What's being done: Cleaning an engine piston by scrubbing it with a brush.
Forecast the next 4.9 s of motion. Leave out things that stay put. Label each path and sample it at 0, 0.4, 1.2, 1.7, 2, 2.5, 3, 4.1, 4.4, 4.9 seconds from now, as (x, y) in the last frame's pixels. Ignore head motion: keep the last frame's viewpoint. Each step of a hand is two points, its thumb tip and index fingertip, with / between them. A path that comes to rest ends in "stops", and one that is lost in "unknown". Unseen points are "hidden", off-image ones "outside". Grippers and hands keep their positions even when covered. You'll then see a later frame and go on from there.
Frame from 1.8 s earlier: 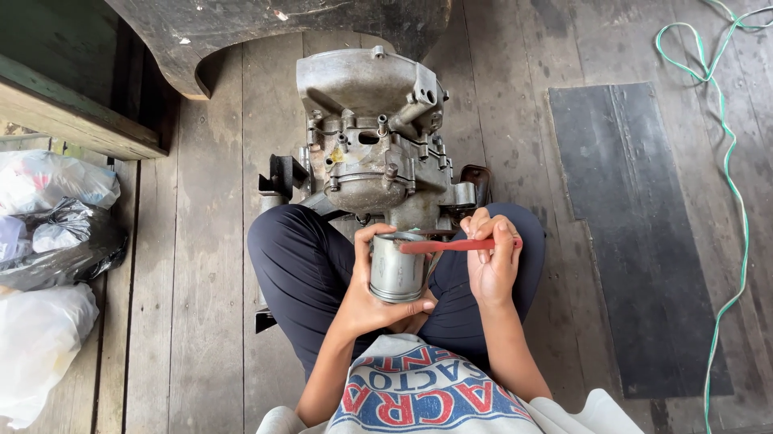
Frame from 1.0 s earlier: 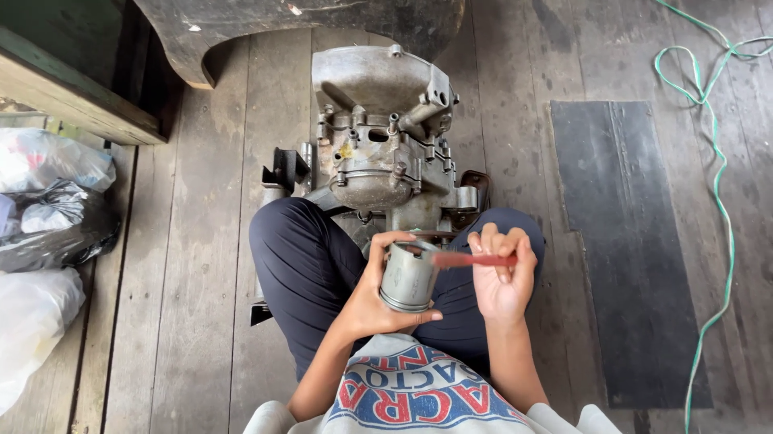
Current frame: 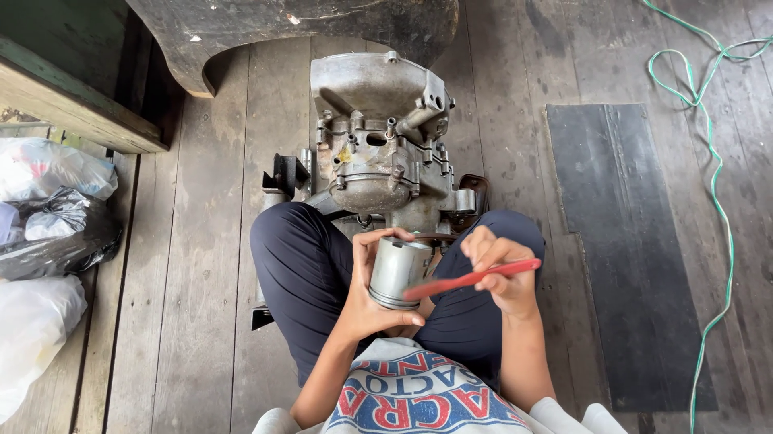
red-handled brush: (472, 278) (450, 286) (472, 290) (447, 302) (460, 289) (457, 289) (450, 303) (459, 299) (454, 286) (460, 282)
left hand: (431, 330)/(393, 236) (428, 316)/(389, 224) (436, 328)/(408, 235) (429, 319)/(402, 233) (429, 325)/(408, 234) stops
right hand: (482, 279)/(475, 273) (458, 278)/(455, 282) (449, 291)/(468, 289) (420, 297)/(438, 301) (430, 281)/(447, 288) (425, 277)/(441, 286) (413, 292)/(432, 298) (426, 291)/(443, 298) (425, 275)/(439, 284) (430, 270)/(442, 281)

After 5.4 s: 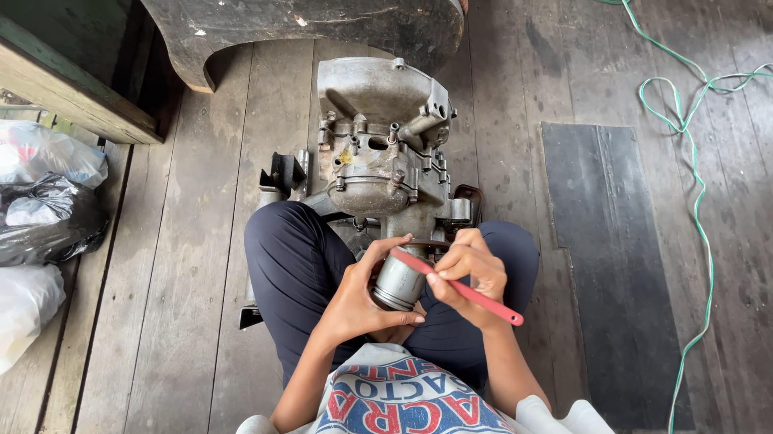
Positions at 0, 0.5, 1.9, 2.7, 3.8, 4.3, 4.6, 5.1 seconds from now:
red-handled brush: (457, 286) (456, 282) (438, 290) (444, 284) (433, 297) (441, 287) stops
left hand: (423, 323)/(410, 241) (421, 322)/(407, 239) (416, 306)/(395, 234) (417, 308)/(397, 231) (415, 312)/(391, 234) (415, 311)/(390, 233) (413, 315)/(389, 233) (414, 319)/(391, 235)
right hand: (430, 274)/(441, 286) (427, 271)/(441, 282) (407, 283)/(422, 292) (416, 273)/(429, 284) (404, 292)/(420, 299) (412, 278)/(425, 288) (415, 274)/(430, 284) (418, 281)/(432, 290)

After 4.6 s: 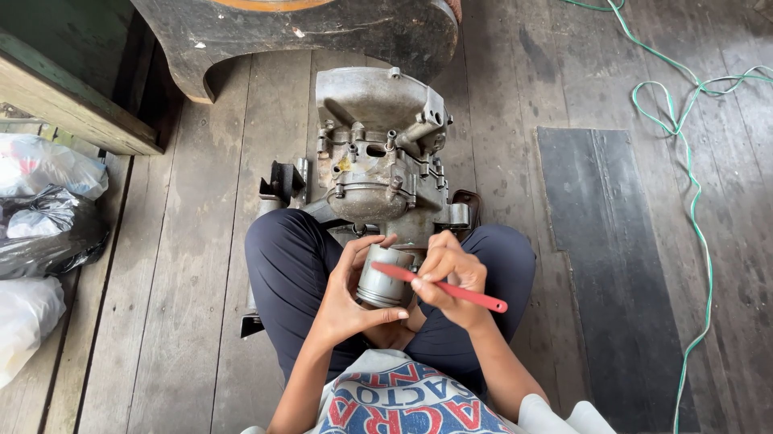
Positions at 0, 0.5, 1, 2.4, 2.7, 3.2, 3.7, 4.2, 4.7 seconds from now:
red-handled brush: (440, 287) (440, 293) (430, 307) (447, 294) (428, 316) (445, 313) (448, 307) (445, 306) (450, 301)
left hand: (409, 319)/(384, 238) (410, 322)/(386, 240) (410, 323)/(386, 240) (407, 336)/(391, 241) (399, 330)/(381, 237) (411, 338)/(396, 245) (415, 334)/(398, 245) stops
right hand: (411, 278)/(426, 287) (413, 285)/(427, 294) (403, 303)/(419, 311) (422, 288)/(436, 296) (400, 313)/(419, 321) (423, 301)/(437, 315) (422, 293)/(437, 307) (417, 296)/(429, 304) (420, 292)/(435, 301)

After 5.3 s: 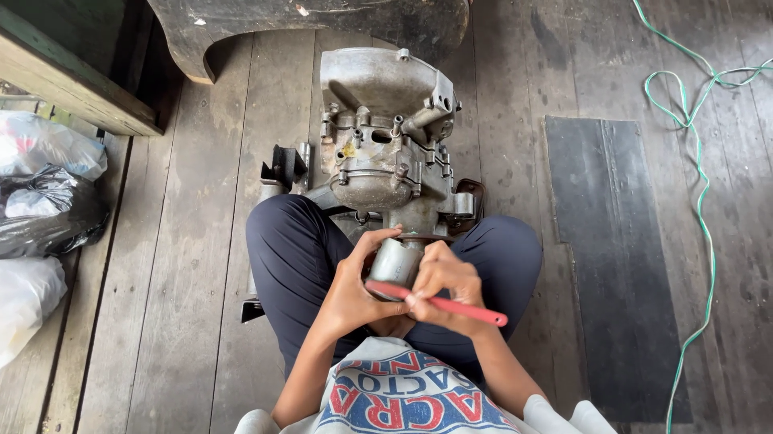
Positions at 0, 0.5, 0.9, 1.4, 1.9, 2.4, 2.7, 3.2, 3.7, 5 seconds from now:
red-handled brush: (436, 303) (443, 300) (459, 280) (461, 277) (456, 268) (465, 273) (445, 305) (446, 299) (445, 291) (450, 285)
right hand: (403, 295)/(421, 303) (412, 290)/(426, 301) (431, 267)/(443, 279) (434, 262)/(449, 274) (427, 257)/(443, 266) (438, 258)/(449, 270) (410, 298)/(429, 305) (413, 292)/(432, 299) (414, 286)/(432, 293) (420, 279)/(437, 287)

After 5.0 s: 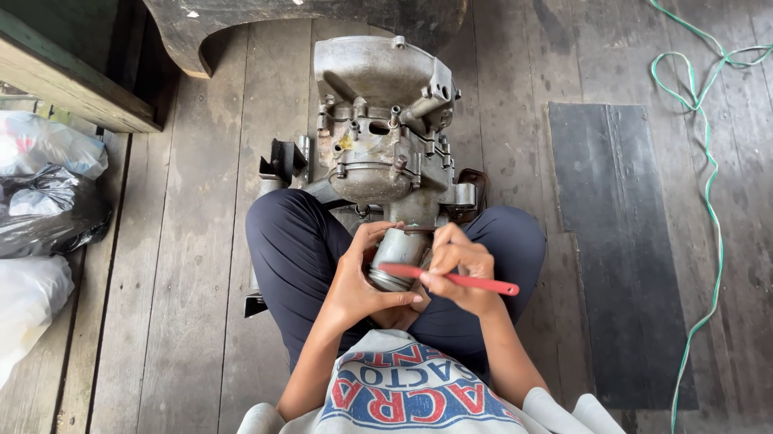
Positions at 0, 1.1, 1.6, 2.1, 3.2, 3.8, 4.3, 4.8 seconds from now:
red-handled brush: (449, 278) (460, 272) (453, 283) (449, 295) (444, 287) (445, 285) (442, 285) (449, 284)
right hand: (420, 273)/(436, 281) (431, 265)/(446, 275) (421, 279)/(437, 279) (417, 293)/(430, 299) (416, 276)/(431, 292) (423, 272)/(436, 289) (420, 277)/(434, 292) (423, 274)/(441, 291)

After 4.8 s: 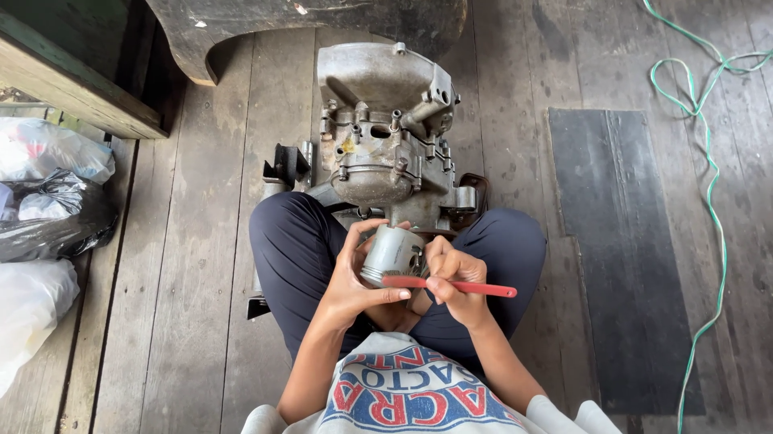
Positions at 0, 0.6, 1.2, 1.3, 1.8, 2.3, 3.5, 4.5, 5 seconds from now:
red-handled brush: (449, 286) (446, 294) (447, 286) (460, 270) (464, 267) (463, 266) (452, 285) stops
right hand: (424, 276)/(441, 293) (420, 286)/(439, 302) (423, 275)/(437, 293) (439, 257)/(449, 276) (443, 251)/(453, 273) (439, 252)/(451, 273) (424, 275)/(441, 291) (420, 276)/(440, 290) (422, 276)/(441, 284)

